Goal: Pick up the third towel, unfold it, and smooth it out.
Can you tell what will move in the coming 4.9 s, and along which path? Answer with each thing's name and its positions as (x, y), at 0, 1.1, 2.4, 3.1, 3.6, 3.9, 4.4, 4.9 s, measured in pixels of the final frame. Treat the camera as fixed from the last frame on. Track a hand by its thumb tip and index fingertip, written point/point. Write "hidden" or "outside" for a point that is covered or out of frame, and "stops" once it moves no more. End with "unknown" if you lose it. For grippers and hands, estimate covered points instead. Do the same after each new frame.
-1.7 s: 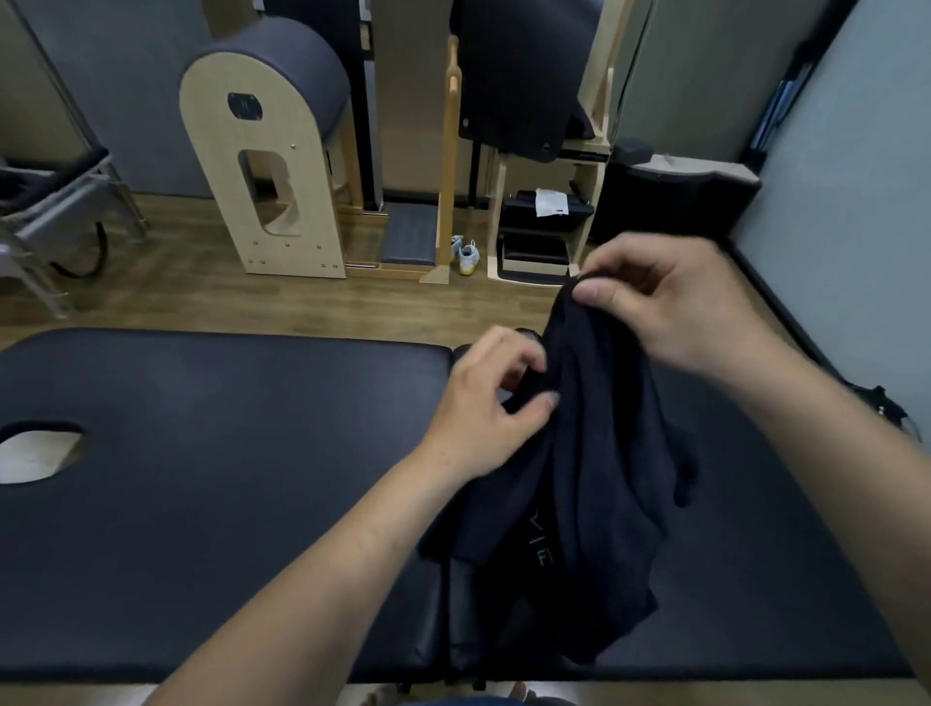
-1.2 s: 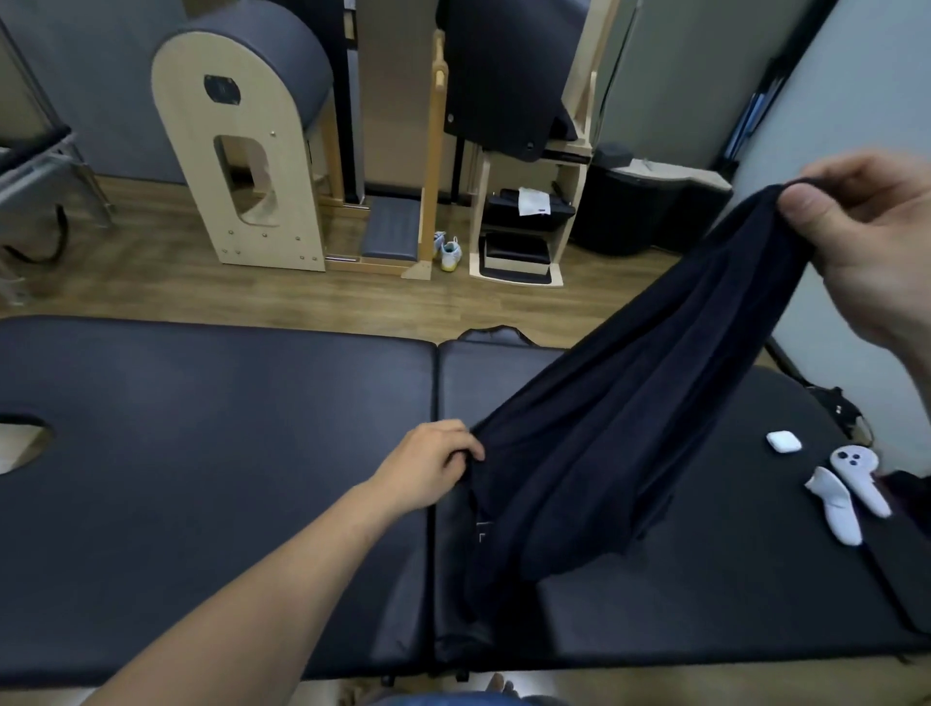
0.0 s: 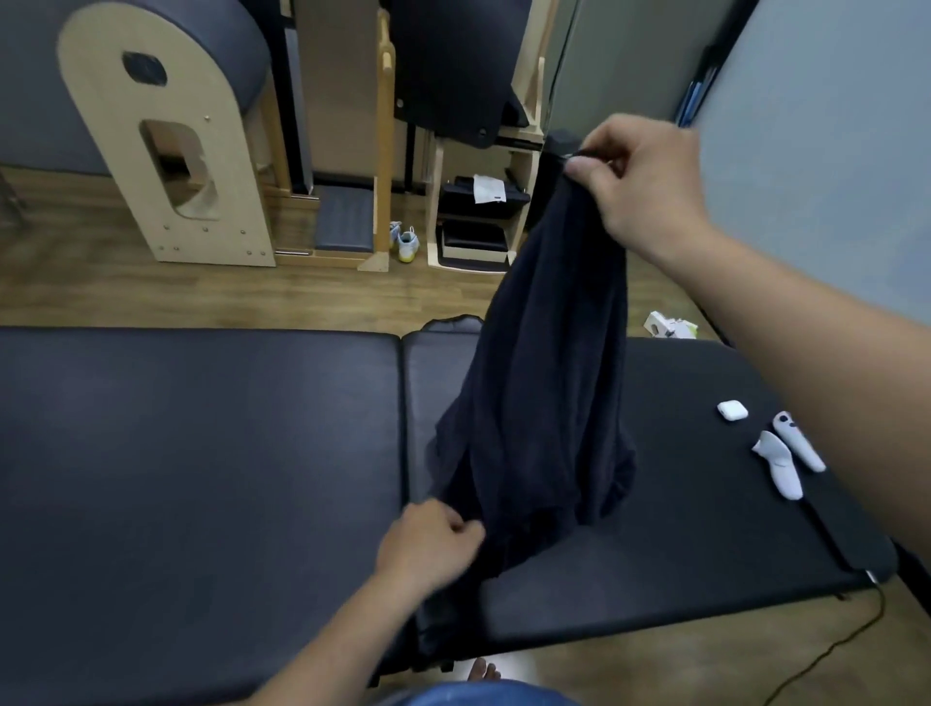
dark navy towel with white logo: (541, 393) (528, 413) outside outside outside outside outside outside
left hand: (477, 529)/(462, 554) (471, 512)/(471, 512) unknown
right hand: (569, 156)/(576, 160) (484, 182)/(492, 184) unknown

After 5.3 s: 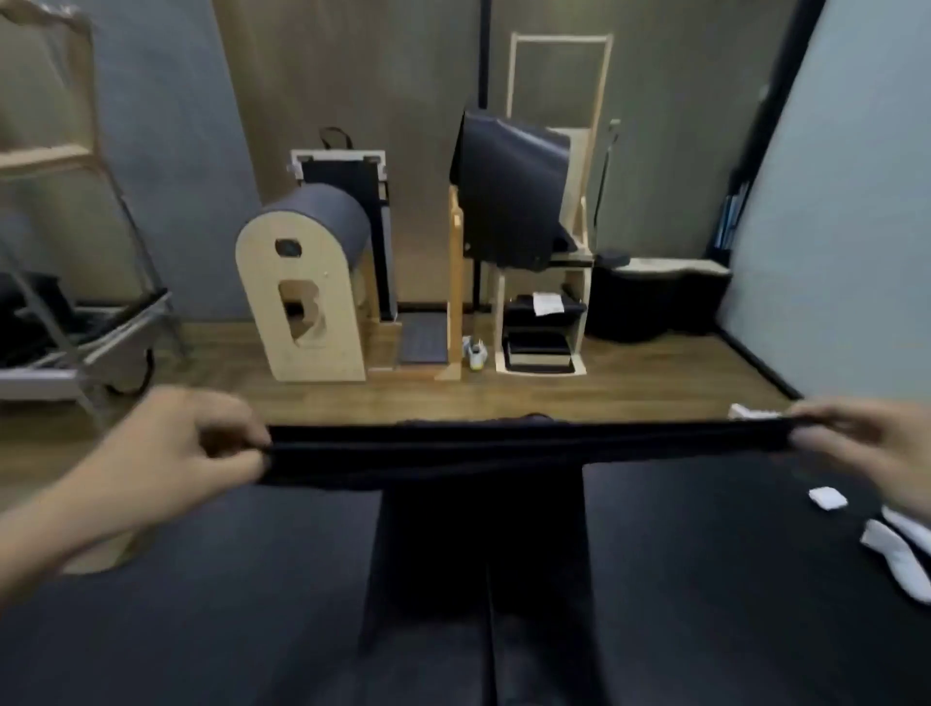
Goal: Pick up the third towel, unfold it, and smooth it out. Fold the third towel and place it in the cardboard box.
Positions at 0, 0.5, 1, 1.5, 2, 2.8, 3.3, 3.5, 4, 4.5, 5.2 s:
dark navy towel with white logo: (487, 459) (526, 668) outside (509, 580) (500, 558) (500, 587) (502, 589) (502, 584) (502, 552) (491, 537) (494, 568)
left hand: (266, 468)/(264, 467) outside outside (367, 601)/(370, 605) (394, 628)/(380, 628) (360, 687)/(368, 702) (454, 568)/(448, 543) (434, 535)/(415, 513) (429, 464)/(414, 449) (412, 433)/(403, 421) (330, 693)/(323, 680)
right hand: (816, 440)/(779, 432) outside outside (672, 599)/(667, 600) (631, 655)/(633, 653) (639, 671)/(645, 680) (543, 544)/(548, 523) (544, 518)/(548, 502) (549, 456)/(559, 444) (527, 425)/(540, 420) (648, 632)/(666, 645)

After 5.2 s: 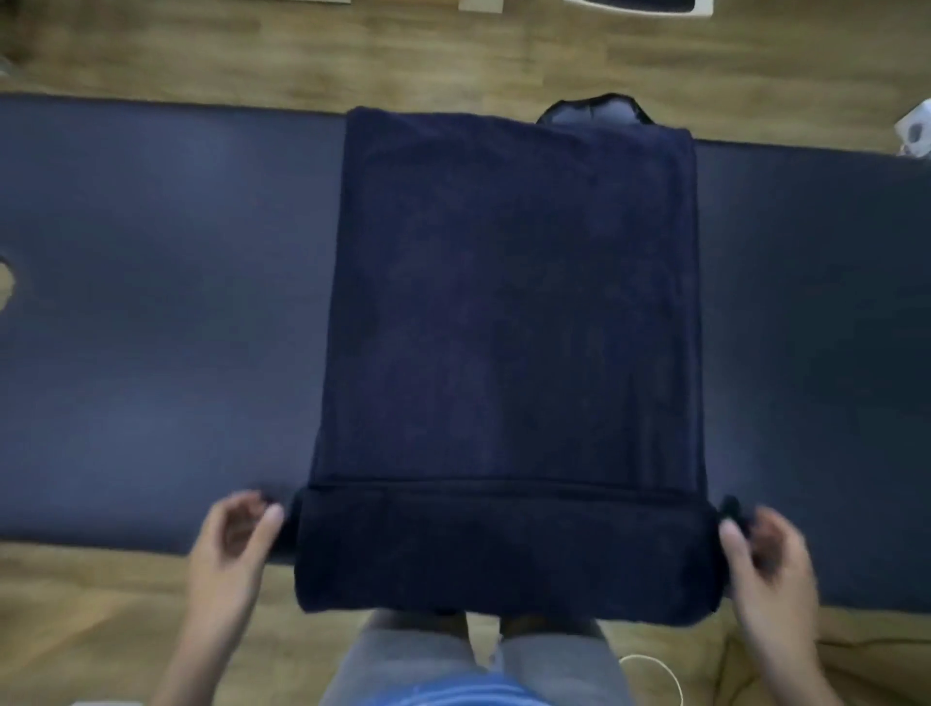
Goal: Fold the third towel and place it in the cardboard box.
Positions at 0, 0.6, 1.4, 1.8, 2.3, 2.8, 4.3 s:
dark navy towel with white logo: (512, 371) (512, 412) (519, 435) (513, 388) (510, 403) (510, 401) (491, 362)
left hand: (284, 519)/(274, 502) (365, 645)/(352, 622) (168, 559)/(263, 566) (353, 423)/(353, 411) (322, 427)/(316, 443) (359, 567)/(351, 478) (330, 318)/(323, 323)
right hand: (724, 525)/(730, 510) (653, 647)/(656, 611) (885, 597)/(784, 564) (670, 448)/(677, 438) (694, 461)/(696, 480) (659, 598)/(657, 514) (648, 315)/(669, 310)

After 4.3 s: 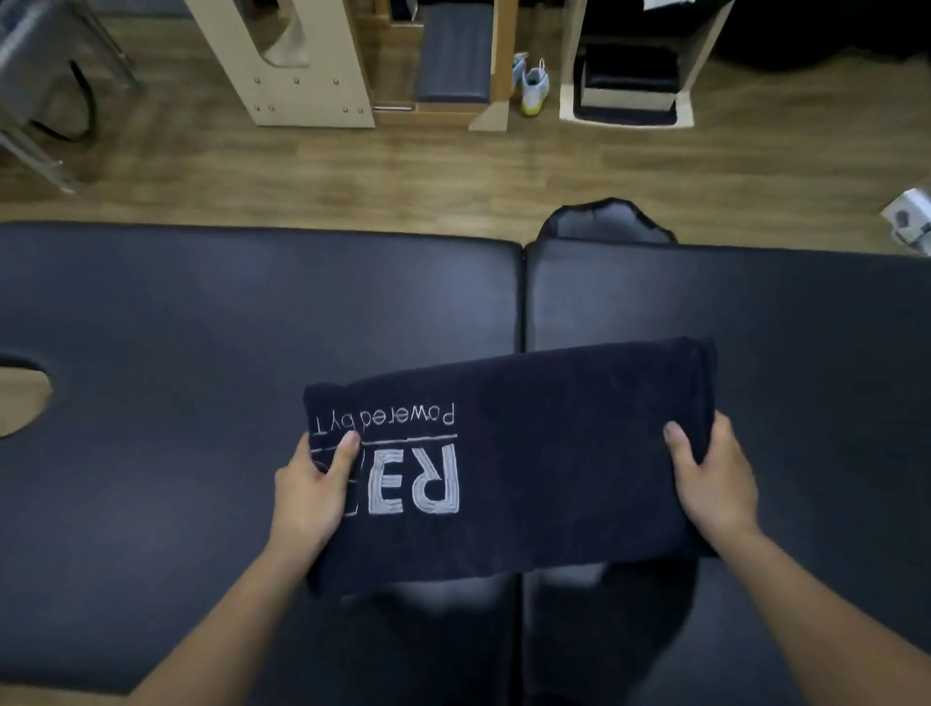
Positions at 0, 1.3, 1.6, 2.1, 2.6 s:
dark navy towel with white logo: (512, 466) (516, 563) outside outside outside
left hand: (351, 432)/(343, 435) (361, 525)/(372, 527) (595, 617)/(578, 573) outside outside
right hand: (673, 422)/(693, 414) (684, 582)/(684, 572) outside outside unknown

